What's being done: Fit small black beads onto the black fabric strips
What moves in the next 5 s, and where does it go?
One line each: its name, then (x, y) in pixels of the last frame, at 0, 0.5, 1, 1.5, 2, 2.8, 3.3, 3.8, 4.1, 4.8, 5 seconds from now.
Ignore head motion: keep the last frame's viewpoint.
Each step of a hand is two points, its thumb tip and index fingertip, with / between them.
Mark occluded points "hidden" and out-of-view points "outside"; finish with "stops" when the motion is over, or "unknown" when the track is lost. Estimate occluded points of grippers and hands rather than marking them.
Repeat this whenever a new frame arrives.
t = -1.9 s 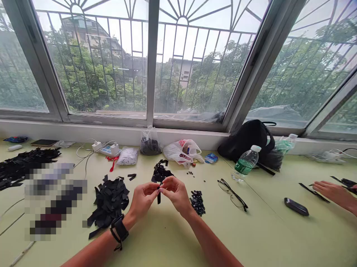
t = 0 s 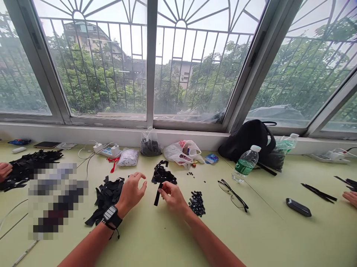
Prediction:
black fabric strip: (132, 177) (132, 177) (132, 177) (132, 177) (137, 180) (144, 184) (159, 187) (160, 187) (156, 192) (153, 192) (154, 191)
left hand: (147, 182)/(147, 182) (160, 191)/(162, 189) (159, 187)/(162, 190) (154, 185)/(156, 187) (141, 185)/(141, 181) (145, 186)/(147, 181) (157, 187)/(158, 185) (158, 185)/(158, 194) (158, 185)/(159, 191) (156, 185)/(156, 184) (158, 188)/(157, 182)
right hand: (158, 189)/(161, 193) (159, 189)/(158, 189) (160, 190)/(159, 192) (160, 196)/(158, 197) (164, 188)/(162, 191) (160, 191)/(158, 191) (160, 187)/(159, 184) (160, 189)/(162, 185) (156, 194)/(160, 188) (196, 196)/(195, 197) (197, 199)/(196, 200)

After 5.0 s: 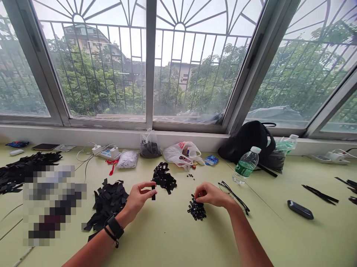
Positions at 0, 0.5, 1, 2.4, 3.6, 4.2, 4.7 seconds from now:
black fabric strip: (153, 194) (157, 193) (158, 192) (159, 197) (158, 203) (163, 206) (164, 207)
left hand: (158, 191)/(157, 184) (160, 198)/(160, 186) (161, 201)/(162, 183) (164, 198)/(163, 193) (164, 200)/(165, 201) (163, 200)/(166, 203) (156, 205)/(168, 203)
right hand: (198, 202)/(196, 202) (195, 202)/(195, 202) (197, 202)/(196, 203) (163, 195)/(163, 191) (163, 202)/(161, 196) (192, 189)/(192, 191) (194, 196)/(193, 196)

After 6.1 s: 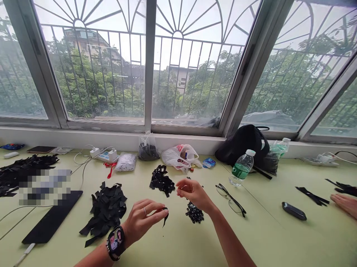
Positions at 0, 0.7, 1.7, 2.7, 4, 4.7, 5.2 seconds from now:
black fabric strip: (166, 217) (165, 215) (163, 209) (160, 205) (161, 197) (161, 194) hidden
left hand: (160, 215)/(169, 213) (160, 212)/(169, 213) (158, 204)/(165, 199) (158, 200)/(158, 202) (160, 198)/(161, 195) (159, 195)/(157, 191) (150, 197)/(152, 200)
right hand: (179, 192)/(178, 189) (167, 208)/(166, 199) (167, 204)/(164, 197) (165, 205)/(163, 198) (162, 203)/(161, 195) (168, 197)/(164, 193) (161, 202)/(157, 192)

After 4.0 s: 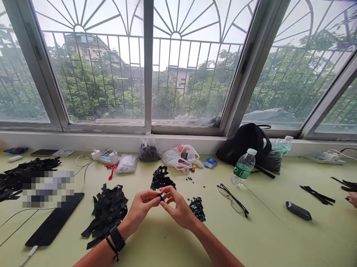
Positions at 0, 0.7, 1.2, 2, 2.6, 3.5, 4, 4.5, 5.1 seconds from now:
black fabric strip: hidden hidden hidden hidden (152, 199) (158, 203) (158, 208) stops
left hand: (161, 198)/(162, 196) (159, 196)/(158, 192) (150, 198)/(152, 201) (108, 196)/(108, 196) (157, 199)/(158, 195) (160, 204)/(161, 197) (161, 205)/(162, 198) (162, 202)/(163, 199) (163, 207)/(163, 199)
right hand: (163, 203)/(162, 195) (169, 198)/(165, 193) (162, 202)/(158, 193) (183, 184)/(182, 186) (195, 201)/(193, 202) (189, 197)/(188, 198) (167, 200)/(167, 199) (164, 205)/(163, 203) (162, 201)/(162, 198)

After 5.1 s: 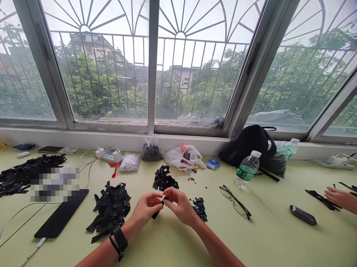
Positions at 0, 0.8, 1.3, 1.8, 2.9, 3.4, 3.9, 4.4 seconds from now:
black fabric strip: (158, 208) (161, 210) (166, 210) (165, 208) (164, 208) (163, 204) (163, 201) hidden
left hand: (165, 206)/(165, 199) (166, 205)/(165, 205) (165, 209)/(169, 214) (165, 209)/(169, 214) (161, 206)/(166, 202) (163, 204)/(165, 205) (164, 201)/(166, 208) (165, 202)/(166, 203)
right hand: (164, 200)/(163, 198) (193, 197)/(192, 198) (191, 198)/(191, 199) (168, 203)/(168, 203) (169, 205)/(167, 204) (168, 205)/(166, 205) (164, 208)/(162, 198) (163, 206)/(164, 210)

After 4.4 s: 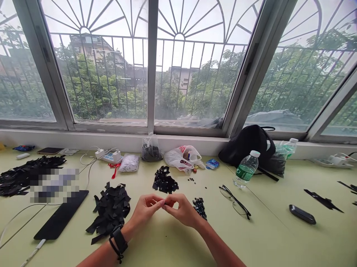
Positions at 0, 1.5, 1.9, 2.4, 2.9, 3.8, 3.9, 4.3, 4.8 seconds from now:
black fabric strip: hidden hidden hidden (119, 182) (121, 181) (158, 198) (158, 198) (161, 198) (162, 201)
left hand: (165, 202)/(166, 203) (154, 195)/(155, 191) (121, 182)/(119, 179) (115, 180)/(117, 179) (121, 176)/(124, 175) (162, 196)/(162, 192) (162, 195)/(162, 193) (163, 198)/(163, 192) (165, 201)/(165, 193)
right hand: (163, 206)/(164, 211) (170, 200)/(167, 200) (183, 188)/(179, 186) (198, 198)/(196, 199) (197, 197)/(195, 197) (192, 191)/(192, 195) (191, 192)/(191, 195) (179, 192)/(178, 194) (173, 199)/(172, 198)

